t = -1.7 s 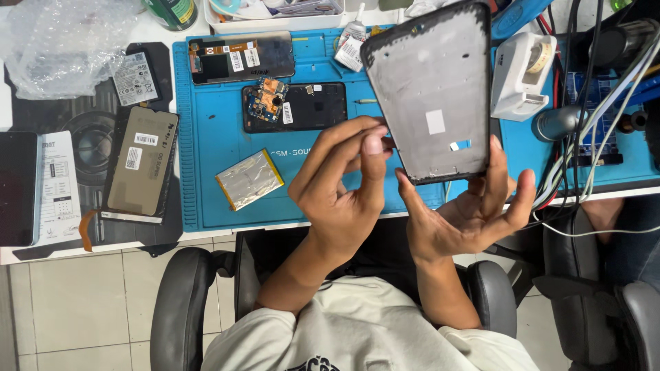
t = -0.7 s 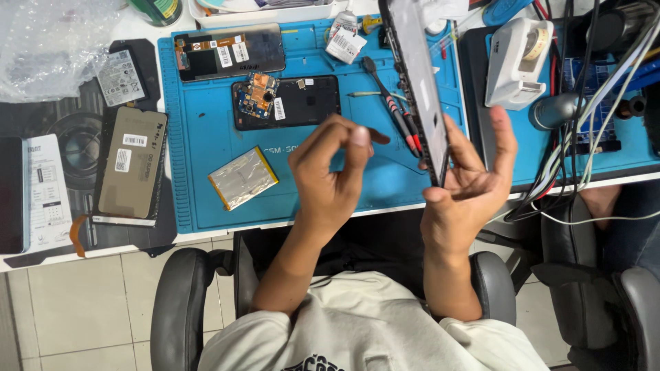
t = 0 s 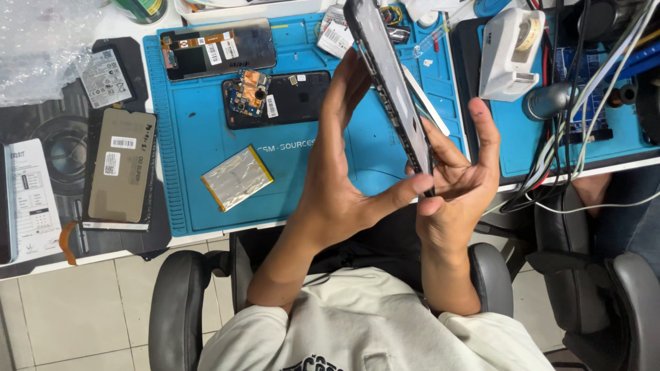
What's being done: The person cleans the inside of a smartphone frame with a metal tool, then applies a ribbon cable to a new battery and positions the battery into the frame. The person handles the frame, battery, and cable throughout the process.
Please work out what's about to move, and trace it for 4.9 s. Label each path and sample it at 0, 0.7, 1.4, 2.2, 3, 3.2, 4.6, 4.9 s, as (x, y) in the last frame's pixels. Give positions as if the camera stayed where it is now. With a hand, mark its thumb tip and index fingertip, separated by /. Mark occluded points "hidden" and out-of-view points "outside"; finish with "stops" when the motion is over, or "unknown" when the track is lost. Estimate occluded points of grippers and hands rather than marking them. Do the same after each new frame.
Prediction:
smartphone frame with gray metal interior: (393, 91) (384, 89) (358, 98) (350, 102) (343, 105) (338, 106) (348, 126) (351, 119)
small white rectangular sticker: (400, 111) (393, 98) (370, 110) (365, 116) (355, 118) (351, 120) (362, 154) (364, 145)
left hand: (429, 189)/(345, 69) (415, 203)/(348, 67) (397, 213)/(321, 65) (398, 212)/(325, 59) (385, 207)/(316, 61) (374, 215)/(335, 74) (286, 150)/(354, 116) (290, 149)/(378, 99)
right hand: (430, 204)/(478, 106) (415, 204)/(474, 107) (398, 209)/(471, 106) (392, 217)/(474, 112) (385, 215)/(464, 108) (374, 216)/(463, 116) (353, 240)/(480, 185) (427, 193)/(481, 163)

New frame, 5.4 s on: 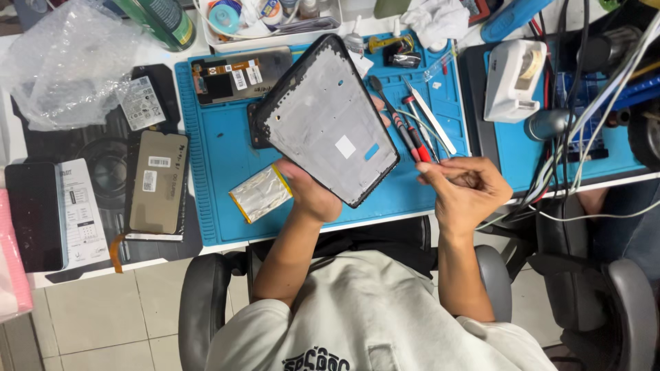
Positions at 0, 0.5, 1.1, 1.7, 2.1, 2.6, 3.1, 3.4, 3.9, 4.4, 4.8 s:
smartphone frame with gray metal interior: (328, 120) (329, 130) (304, 108) (306, 111) (299, 112) (290, 117) (283, 111) (286, 102) (284, 94) (274, 99) (277, 103)
small white rectangular sticker: (345, 146) (349, 149) (338, 137) (341, 143) (335, 143) (327, 149) (318, 139) (315, 130) (299, 111) (287, 115) (288, 118)
left hand: (276, 173)/(348, 98) (286, 199)/(344, 86) (251, 170)/(336, 79) (250, 171)/(344, 90) (242, 169)/(334, 88) (229, 176)/(322, 94) (223, 172)/(299, 82) (227, 149)/(301, 77) (220, 114)/(299, 61) (215, 117)/(282, 62) (221, 121)/(282, 67)
right hand: (428, 160)/(445, 158) (420, 137)/(432, 119) (411, 182)/(420, 169) (412, 182)/(388, 188) (395, 189)/(373, 202) (418, 158)/(403, 162) (417, 148)/(430, 122) (413, 143)/(423, 127) (412, 141)/(421, 134) (412, 130)/(414, 113) (419, 126)/(434, 114)

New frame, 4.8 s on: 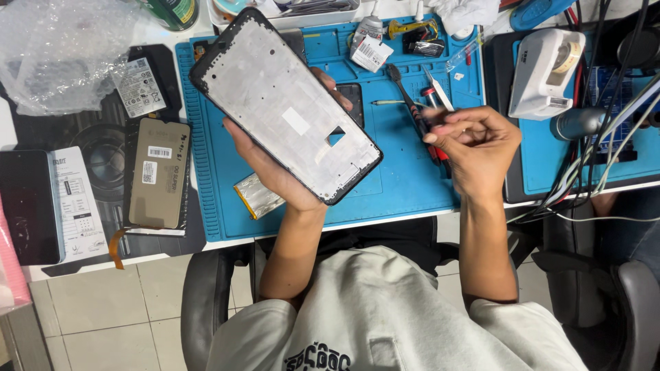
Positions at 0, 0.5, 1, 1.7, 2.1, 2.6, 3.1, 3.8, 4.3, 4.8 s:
smartphone frame with gray metal interior: (285, 105) (293, 108) (302, 108) (317, 111) (357, 124) (295, 121) (291, 128) (319, 126) (351, 131) (374, 137)
metal tweezers: (444, 100) (444, 100) (444, 100) (444, 100) (444, 100) (444, 100) (444, 100) (443, 98) (529, 130) (563, 198)
small white rectangular sticker: (296, 122) (303, 123) (311, 124) (325, 127) (365, 143) (300, 134) (302, 149) (327, 145) (357, 154) (375, 159)
left hand: (224, 124)/(290, 66) (230, 124)/(298, 70) (240, 123)/(306, 69) (254, 121)/(329, 76) (300, 122)/(383, 95) (305, 143)/(322, 102) (299, 137)/(319, 107) (264, 128)/(344, 101) (361, 165)/(370, 93) (373, 176)/(383, 94)
right hand: (433, 129)/(450, 117) (457, 123)/(472, 103) (465, 122)/(488, 95) (470, 116)/(510, 80) (469, 123)/(482, 107) (499, 79)/(500, 76) (485, 66)/(484, 60) (445, 103)/(454, 78) (541, 117)/(542, 97) (545, 223)/(572, 184)

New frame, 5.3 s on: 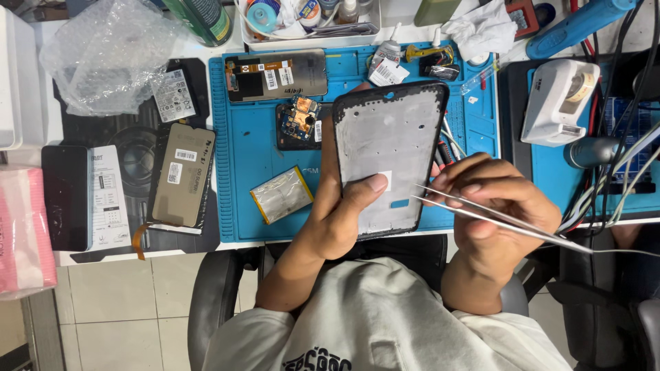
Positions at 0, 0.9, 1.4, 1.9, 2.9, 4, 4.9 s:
smartphone frame with gray metal interior: (388, 158) (391, 169) (392, 170) (392, 171) (394, 172) (395, 177) (395, 182)
metal tweezers: (502, 218) (490, 222) stops
small white rectangular sticker: (386, 179) (384, 192) (384, 193) (384, 193) (385, 194) (385, 200) (386, 203)
left hand: (380, 181)/(361, 95) (370, 218)/(357, 99) (377, 218)/(360, 101) (378, 217)/(361, 103) (378, 218)/(361, 106) (378, 223)/(366, 110) (377, 225)/(369, 115)
right hand: (483, 233)/(469, 190) (442, 218)/(449, 188) (442, 218)/(447, 190) (444, 218)/(448, 189) (444, 217)/(447, 189) (448, 220)/(450, 193) (451, 222)/(450, 195)

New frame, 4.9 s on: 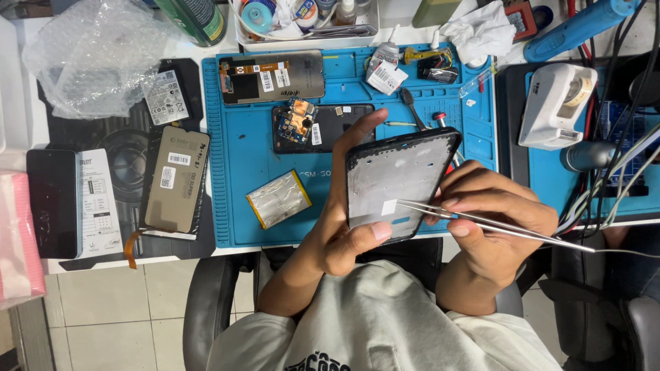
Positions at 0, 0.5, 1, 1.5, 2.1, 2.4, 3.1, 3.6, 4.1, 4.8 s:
left hand: (381, 230)/(372, 118) (381, 233)/(373, 120) (382, 231)/(376, 116) (382, 233)/(374, 121) (385, 234)/(393, 133) (381, 235)/(400, 135) (384, 237)/(382, 129) (384, 236)/(382, 125) (384, 238)/(379, 124) (388, 227)/(383, 139)
right hand: (455, 226)/(453, 199) (456, 226)/(456, 198) (455, 226)/(452, 198) (455, 225)/(456, 199) (455, 226)/(452, 198) (456, 226)/(453, 201) (455, 228)/(456, 202) (455, 225)/(457, 202) (455, 232)/(455, 203) (453, 242)/(454, 212)

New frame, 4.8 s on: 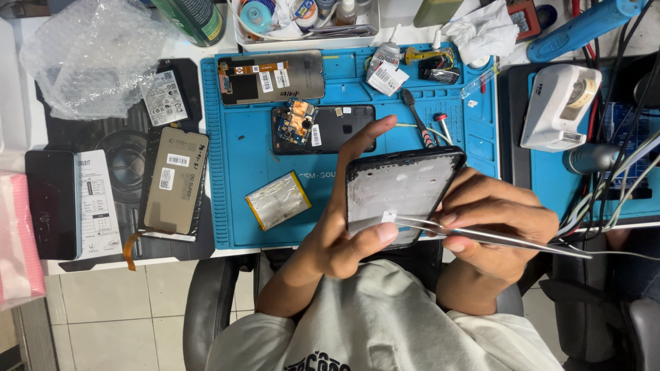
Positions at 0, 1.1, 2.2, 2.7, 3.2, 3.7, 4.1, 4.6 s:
smartphone frame with gray metal interior: (400, 198) (401, 197) (400, 188) (402, 190) (304, 150) (323, 178) (284, 175) (274, 173)
metal tweezers: (493, 236) (494, 232) (535, 244) (439, 255) (504, 166) (489, 153) (490, 150) (481, 152)
small white rectangular sticker: (389, 216) (391, 214) (395, 207) (441, 170) (478, 139) (471, 142) stops
left hand: (386, 231)/(381, 140) (386, 225)/(383, 140) (387, 214)/(392, 120) (386, 219)/(388, 131) (245, 163)/(323, 124) (270, 194)/(352, 152) (233, 202)/(314, 144) (250, 217)/(281, 127)
right hand: (451, 246)/(453, 215) (448, 241)/(452, 209) (544, 302)/(530, 235) (393, 236)/(410, 230) (481, 141)/(492, 132) (500, 147)/(481, 133) (492, 140)/(483, 127) (468, 149)/(477, 123)

